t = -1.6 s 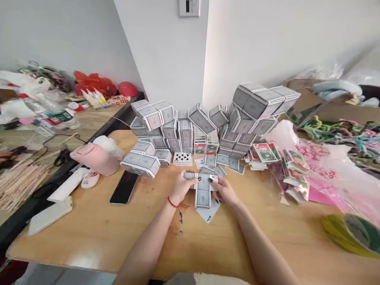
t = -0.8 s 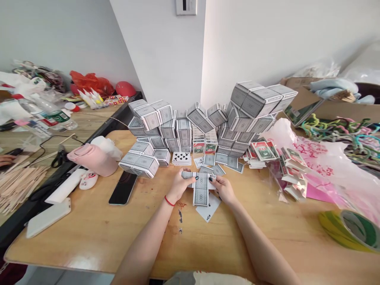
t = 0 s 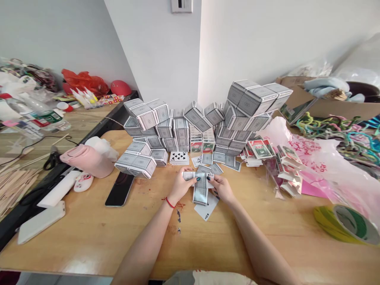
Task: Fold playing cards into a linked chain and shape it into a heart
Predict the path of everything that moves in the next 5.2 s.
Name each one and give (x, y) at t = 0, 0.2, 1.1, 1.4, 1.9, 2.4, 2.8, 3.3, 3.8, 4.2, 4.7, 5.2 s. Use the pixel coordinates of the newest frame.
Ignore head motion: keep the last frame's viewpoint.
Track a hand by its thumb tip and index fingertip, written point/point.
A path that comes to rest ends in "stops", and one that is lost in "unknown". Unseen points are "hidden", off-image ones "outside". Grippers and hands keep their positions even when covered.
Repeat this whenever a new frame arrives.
right hand: (208, 178)/(212, 184) (209, 178)/(211, 184) (208, 180)/(212, 187) (207, 181)/(211, 187) (208, 181)/(213, 190) (208, 183)/(213, 191) (208, 184)/(209, 190) (212, 175)/(210, 182) (206, 178)/(210, 184) (207, 177)/(206, 184) (208, 180)/(210, 189) (204, 181)/(208, 191)

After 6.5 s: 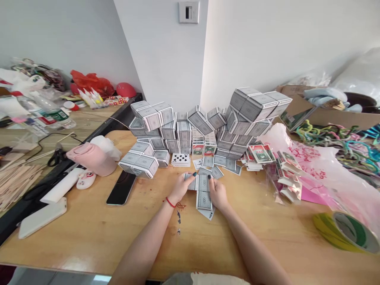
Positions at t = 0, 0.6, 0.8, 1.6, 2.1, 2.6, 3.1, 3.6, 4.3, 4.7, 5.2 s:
chain of folded playing cards: (203, 190) (201, 179) (199, 174) (203, 174) (186, 162) stops
ace of clubs card: (207, 213) (207, 213) (212, 207) (209, 181) (218, 173) (215, 175) stops
left hand: (195, 177)/(196, 177) (191, 176)/(191, 166) (188, 173)/(188, 166) (196, 181)/(192, 168) (183, 172)/(182, 167) stops
right hand: (210, 178)/(212, 189) (211, 186)/(211, 187) (209, 211)/(208, 190) (216, 178)/(218, 185) (223, 176)/(224, 173) (220, 177)/(220, 174) stops

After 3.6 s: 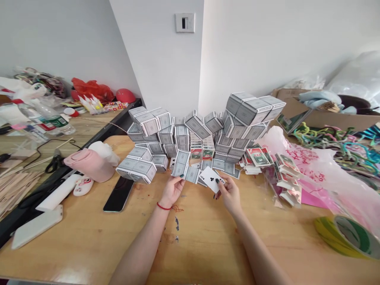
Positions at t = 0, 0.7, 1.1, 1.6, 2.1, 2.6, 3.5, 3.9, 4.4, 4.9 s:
chain of folded playing cards: (184, 167) (185, 167) (184, 167) (185, 168) (185, 169) (185, 170) (193, 174) (194, 177) stops
ace of clubs card: (211, 179) (211, 179) (211, 180) (211, 179) (205, 184) (206, 185) (206, 189) (211, 188) stops
left hand: (182, 178)/(180, 169) (182, 178)/(180, 171) (182, 177)/(180, 169) (183, 178)/(181, 171) (183, 177)/(180, 172) (185, 178)/(181, 173) (191, 182)/(189, 175) (191, 184)/(191, 177) (194, 185)/(193, 176) (194, 184)/(192, 174)
right hand: (218, 181)/(219, 179) (218, 181)/(219, 179) (218, 181)/(220, 178) (217, 181)/(218, 179) (212, 186)/(209, 178) (214, 185)/(209, 180) (211, 186)/(208, 179) (214, 185)/(211, 182) (213, 185)/(212, 187) (212, 185)/(210, 187)

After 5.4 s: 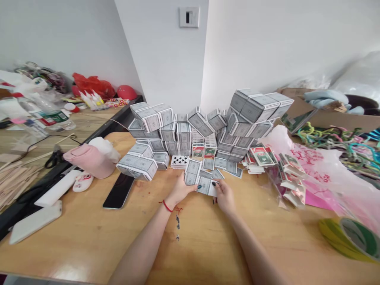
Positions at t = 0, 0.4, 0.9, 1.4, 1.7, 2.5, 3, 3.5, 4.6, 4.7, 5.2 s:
left hand: (199, 186)/(194, 172) (198, 186)/(194, 172) (198, 185)/(194, 172) (199, 186)/(194, 171) (200, 186)/(194, 172) (198, 183)/(193, 173) (200, 186)/(194, 174) (202, 188)/(197, 176) (203, 185)/(201, 179) (200, 183)/(201, 180) (191, 179)/(191, 175)
right hand: (214, 183)/(212, 183) (213, 182)/(210, 181) (213, 184)/(216, 190) (212, 185)/(215, 190) (211, 185)/(214, 191) (212, 183)/(211, 188) (209, 185)/(209, 189) (211, 183)/(212, 192) (216, 183)/(217, 197) (216, 183)/(218, 197) (220, 182)/(213, 191)

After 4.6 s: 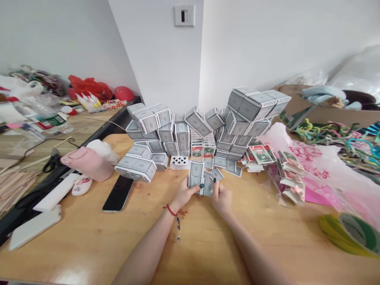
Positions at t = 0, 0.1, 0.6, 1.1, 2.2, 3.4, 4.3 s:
chain of folded playing cards: (200, 180) (200, 180) (195, 178) (191, 177) (190, 176) (193, 181) (196, 185)
joker card: (208, 174) (208, 174) (208, 174) (212, 172) (208, 164) (210, 179) (211, 183)
left hand: (202, 185)/(201, 179) (200, 183)/(200, 180) (190, 179)/(190, 175) (185, 178)/(186, 174) (182, 175)/(178, 164) (186, 177)/(186, 166) (190, 180)/(191, 169)
right hand: (215, 183)/(217, 196) (216, 183)/(218, 196) (219, 181)/(212, 190) (213, 184)/(209, 178) (204, 180)/(203, 174) (214, 177)/(211, 178) (214, 181)/(211, 180)

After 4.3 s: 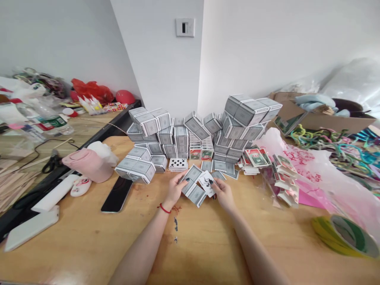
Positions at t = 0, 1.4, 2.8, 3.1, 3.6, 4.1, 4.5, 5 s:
chain of folded playing cards: (194, 187) (197, 189) (200, 196) (200, 196) (199, 192) (200, 197) (202, 196) (206, 199)
joker card: (208, 184) (208, 187) (207, 191) (208, 191) (207, 186) (204, 185) (209, 192) (210, 196)
left hand: (188, 181)/(189, 171) (191, 183)/(193, 173) (197, 189)/(198, 179) (198, 190)/(199, 179) (194, 186)/(196, 177) (199, 191)/(200, 181) (203, 194)/(200, 182) (213, 207)/(204, 181)
right hand: (211, 183)/(208, 183) (212, 183)/(208, 186) (209, 184)/(209, 179) (209, 183)/(210, 180) (213, 194)/(207, 190) (208, 189)/(209, 193) (211, 187)/(208, 177) (209, 185)/(206, 185)

